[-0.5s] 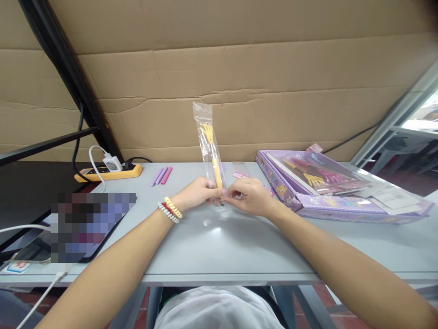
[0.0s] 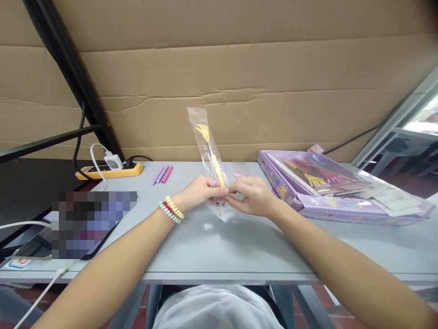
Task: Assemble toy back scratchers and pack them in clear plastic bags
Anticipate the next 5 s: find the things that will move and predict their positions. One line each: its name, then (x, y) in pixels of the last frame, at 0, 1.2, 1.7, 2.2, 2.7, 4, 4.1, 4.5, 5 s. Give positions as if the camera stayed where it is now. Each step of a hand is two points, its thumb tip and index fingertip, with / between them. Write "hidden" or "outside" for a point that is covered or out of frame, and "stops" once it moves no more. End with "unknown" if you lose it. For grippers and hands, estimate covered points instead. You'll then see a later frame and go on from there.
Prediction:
yellow toy back scratcher: (214, 160) (217, 161) (210, 161) (207, 163) (208, 165) (226, 160) (227, 157) (235, 161) (234, 170)
clear plastic bag: (212, 159) (216, 163) (209, 160) (206, 161) (207, 163) (226, 145) (229, 140) (240, 145) (236, 163)
left hand: (233, 191)/(227, 200) (234, 194)/(229, 200) (226, 190)/(225, 194) (227, 184)/(226, 190) (230, 182)/(225, 194) (233, 194)/(232, 176) (232, 193)/(233, 177) (231, 191)/(231, 187) (232, 189)/(223, 198)
right hand: (227, 193)/(231, 197) (227, 197)/(227, 190) (224, 195)/(217, 184) (222, 204)/(215, 181) (224, 195)/(225, 187) (227, 191)/(232, 197) (225, 191)/(232, 195) (224, 198)/(226, 205) (223, 196)/(237, 209)

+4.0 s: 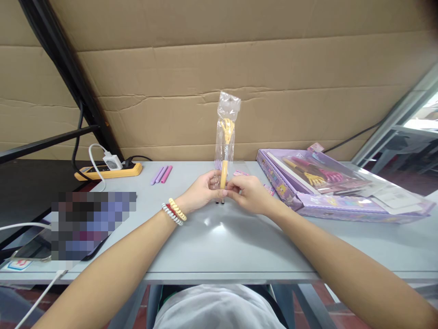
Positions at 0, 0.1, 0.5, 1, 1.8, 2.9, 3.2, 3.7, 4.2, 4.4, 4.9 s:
yellow toy back scratcher: (225, 159) (227, 156) (234, 160) (233, 170) (236, 165) (224, 168) (224, 167) (202, 143) (214, 155) (217, 159) (218, 169)
clear plastic bag: (226, 144) (229, 139) (240, 144) (236, 162) (239, 155) (222, 161) (224, 159) (208, 130) (226, 144) (229, 149) (228, 161)
left hand: (233, 193)/(232, 175) (232, 192)/(233, 176) (231, 190)/(231, 186) (232, 188)/(223, 197) (232, 187)/(223, 194) (226, 183)/(221, 189) (221, 183)/(217, 190) (190, 163)/(191, 166) (193, 168)/(195, 169) (195, 170)/(197, 173) (198, 175)/(199, 178)
right hand: (226, 191)/(231, 196) (225, 191)/(232, 195) (223, 198)/(226, 205) (223, 195)/(237, 208) (224, 192)/(238, 210) (223, 186)/(233, 199) (222, 190)/(234, 199) (227, 194)/(232, 199) (231, 193)/(232, 188) (231, 192)/(232, 186) (233, 192)/(234, 183)

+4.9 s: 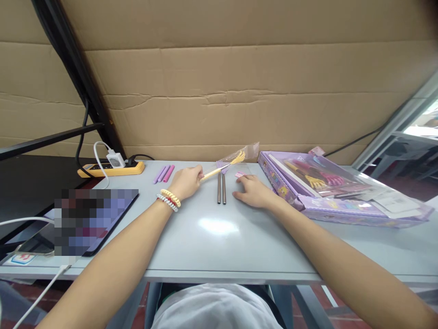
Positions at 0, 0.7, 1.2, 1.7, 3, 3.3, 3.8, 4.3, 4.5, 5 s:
yellow toy back scratcher: (220, 170) (215, 180) (215, 180) (218, 177) (216, 177) (219, 179) (217, 176) (221, 179) stops
clear plastic bag: (231, 162) (225, 177) (224, 176) (227, 172) (224, 171) (227, 175) (225, 171) (228, 173) stops
small pink label card: (240, 175) (238, 181) (240, 182) (239, 180) (251, 169) (254, 168) (257, 164) (261, 163) stops
left hand: (200, 175)/(201, 178) (197, 181)/(196, 186) (196, 181)/(195, 184) (198, 176)/(197, 180) (200, 178)/(198, 184) (200, 177)/(199, 185) (197, 176)/(196, 182) (203, 180)/(201, 186) stops
right hand: (234, 193)/(236, 184) (235, 193)/(237, 184) (247, 191)/(245, 184) (238, 186)/(238, 183) (247, 169)/(251, 174) (251, 167)/(254, 172) (252, 163)/(256, 169) (257, 167)/(257, 167) (256, 168)/(256, 168) (258, 168)/(261, 168)

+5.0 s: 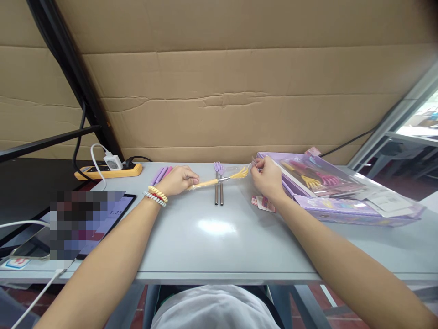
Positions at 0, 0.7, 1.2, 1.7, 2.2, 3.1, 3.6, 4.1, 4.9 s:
yellow toy back scratcher: (218, 180) (207, 172) (207, 171) (207, 169) (209, 169) (212, 170) (219, 170) (212, 170) (207, 171)
clear plastic bag: (224, 175) (216, 166) (216, 166) (215, 165) (217, 164) (218, 166) (226, 163) (220, 164) (215, 166)
left hand: (199, 180)/(197, 188) (184, 169)/(186, 173) (183, 168)/(185, 171) (184, 167)/(186, 169) (185, 168)/(187, 170) (189, 169)/(191, 172) (194, 169)/(195, 172) (186, 167)/(187, 171) (184, 167)/(185, 170)
right hand: (254, 169)/(257, 168) (253, 163)/(259, 164) (252, 163)/(258, 153) (255, 161)/(254, 161) (263, 156)/(261, 154) (251, 163)/(254, 166) (254, 168)/(257, 173) (257, 166)/(266, 171) (254, 170)/(252, 159)

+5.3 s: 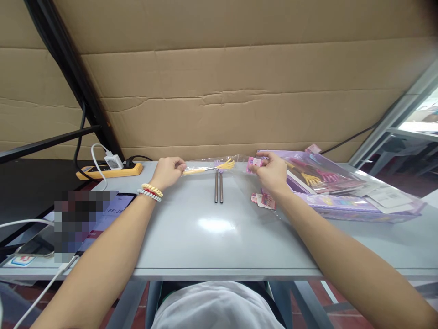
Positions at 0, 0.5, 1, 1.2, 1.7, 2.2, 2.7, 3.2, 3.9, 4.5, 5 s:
yellow toy back scratcher: (207, 170) (207, 168) (208, 168) (208, 168) (210, 167) (210, 168) (210, 169) (214, 169) (216, 169) (218, 170) (232, 183)
clear plastic bag: (216, 164) (216, 162) (216, 163) (216, 163) (218, 162) (218, 162) (217, 164) (222, 164) (224, 165) (227, 164) (241, 178)
small pink label card: (255, 164) (247, 164) (246, 164) (246, 164) (248, 160) (247, 160) (244, 162) (248, 162) (254, 163) (259, 159) (274, 180)
left hand: (184, 166)/(185, 169) (184, 165)/(185, 168) (185, 166)/(187, 168) (185, 165)/(187, 168) (187, 165)/(188, 168) (186, 165)/(188, 168) (187, 166)/(188, 169) (191, 167)/(191, 171) (190, 166)/(191, 170) (193, 168)/(193, 173) (207, 179)/(202, 184)
right hand: (250, 167)/(255, 156) (246, 162)/(245, 159) (251, 164)/(247, 161) (251, 164)/(252, 162) (247, 166)/(243, 163) (246, 164)/(248, 164) (249, 164)/(247, 165) (247, 162)/(252, 157) (250, 157)/(248, 161) (252, 154)/(257, 152) (224, 190)/(211, 188)

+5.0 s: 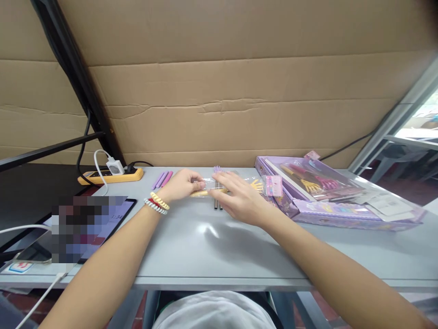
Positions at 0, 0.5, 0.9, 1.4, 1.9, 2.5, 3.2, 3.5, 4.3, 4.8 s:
yellow toy back scratcher: (231, 190) (236, 197) (280, 151) hidden hidden (297, 174) stops
clear plastic bag: (240, 185) (245, 191) (290, 153) hidden hidden (304, 176) stops
small pink label card: (273, 186) (283, 193) (343, 172) hidden hidden hidden hidden hidden hidden hidden
left hand: (207, 185)/(202, 190) (218, 190)/(215, 193) (203, 163)/(200, 164) (208, 181)/(206, 184) (203, 191)/(203, 192) (205, 195)/(205, 195) (206, 198)/(206, 197) (207, 198)/(206, 196) (173, 178)/(166, 179) (166, 174)/(161, 176)
right hand: (224, 197)/(211, 194) (225, 198)/(206, 199) (262, 150)/(250, 143) unknown

